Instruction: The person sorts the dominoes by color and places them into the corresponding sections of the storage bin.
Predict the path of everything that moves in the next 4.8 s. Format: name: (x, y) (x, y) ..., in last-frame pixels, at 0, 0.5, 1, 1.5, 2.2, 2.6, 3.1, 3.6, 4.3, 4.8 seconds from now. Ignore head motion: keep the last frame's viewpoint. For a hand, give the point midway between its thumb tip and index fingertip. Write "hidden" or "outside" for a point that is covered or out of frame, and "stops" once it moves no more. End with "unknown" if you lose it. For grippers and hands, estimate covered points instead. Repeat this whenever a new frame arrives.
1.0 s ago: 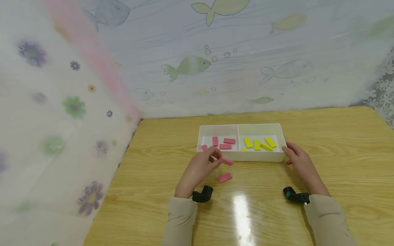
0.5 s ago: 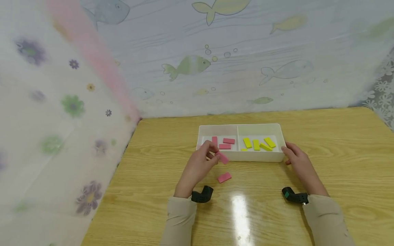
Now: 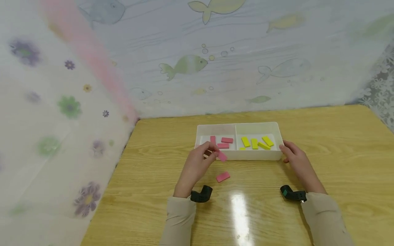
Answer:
pink domino: (221, 155) (219, 152) (220, 153) (216, 148) (208, 140) (207, 140) (205, 138) stops
left hand: (216, 153) (216, 152) (217, 153) (213, 151) (209, 148) (207, 147) (206, 144) (205, 142) (202, 139) (202, 138)

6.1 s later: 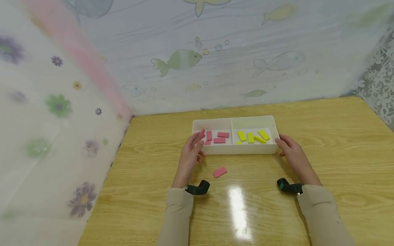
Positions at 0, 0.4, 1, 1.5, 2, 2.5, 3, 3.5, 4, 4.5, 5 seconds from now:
pink domino: (220, 172) (220, 172) (220, 172) (220, 172) (220, 172) (220, 172) (222, 171) (221, 169) (218, 165) stops
left hand: (199, 136) (203, 140) (206, 145) (216, 157) (219, 162) (222, 166) stops

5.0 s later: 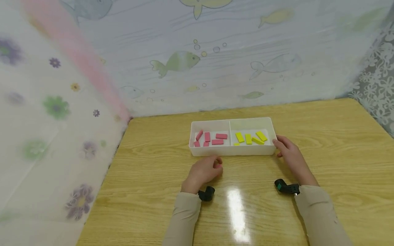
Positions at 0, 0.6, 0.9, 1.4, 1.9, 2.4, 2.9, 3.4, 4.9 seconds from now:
pink domino: (216, 165) (216, 166) (217, 167) (216, 167) (215, 166) (216, 169) (217, 173) (211, 165) (214, 165)

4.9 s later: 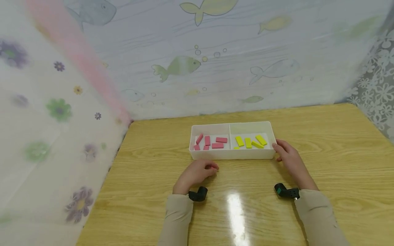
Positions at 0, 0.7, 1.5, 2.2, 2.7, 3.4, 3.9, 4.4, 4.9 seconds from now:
pink domino: (214, 168) (215, 164) (212, 163) (208, 158) (207, 150) (205, 144) (203, 141) (204, 139) (201, 138)
left hand: (215, 170) (214, 168) (214, 169) (210, 161) (207, 151) (204, 148) (202, 144) stops

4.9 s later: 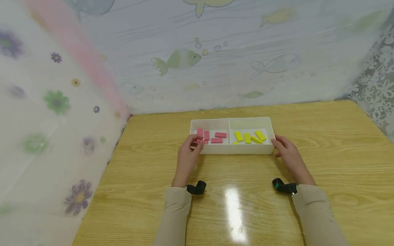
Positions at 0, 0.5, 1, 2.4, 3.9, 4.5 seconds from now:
pink domino: (200, 133) (198, 132) (196, 130) (210, 125) (211, 135) (212, 137)
left hand: (202, 139) (200, 139) (198, 134) (212, 128) (211, 139) (211, 139)

